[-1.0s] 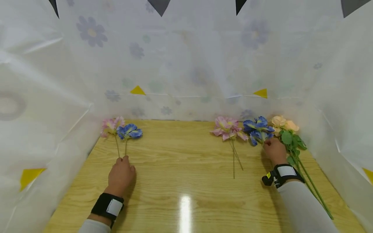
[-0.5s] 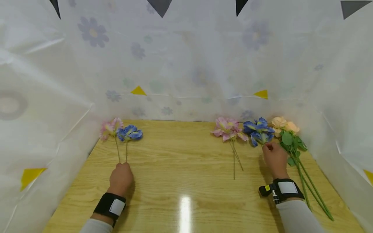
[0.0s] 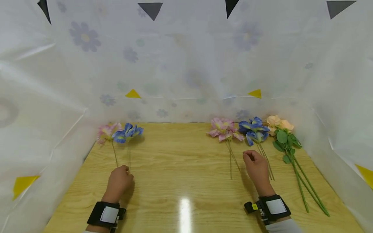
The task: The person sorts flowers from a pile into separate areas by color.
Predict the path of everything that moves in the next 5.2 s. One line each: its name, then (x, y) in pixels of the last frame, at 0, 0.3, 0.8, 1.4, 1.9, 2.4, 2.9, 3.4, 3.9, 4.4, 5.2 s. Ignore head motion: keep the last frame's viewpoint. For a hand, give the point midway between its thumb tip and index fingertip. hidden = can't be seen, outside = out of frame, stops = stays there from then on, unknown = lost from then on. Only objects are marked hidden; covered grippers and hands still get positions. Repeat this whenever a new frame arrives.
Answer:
blue artificial flower: (128, 136) (145, 127) (181, 127) (197, 134) (240, 122) (259, 116) (257, 123) stops
pink artificial flower: (110, 135) (110, 135) (110, 135) (110, 135) (110, 135) (110, 135) (110, 135) (109, 134) (132, 129) (152, 118) (192, 116)
left hand: (131, 174) (151, 168) (182, 175) (193, 182) (172, 174) (131, 165) (118, 179) (117, 176) (124, 175) (148, 172) (185, 181)
right hand: (244, 153) (218, 156) (194, 157) (196, 158) (237, 141) (265, 134) (263, 140) (256, 141) (227, 155) (209, 159) (190, 153)

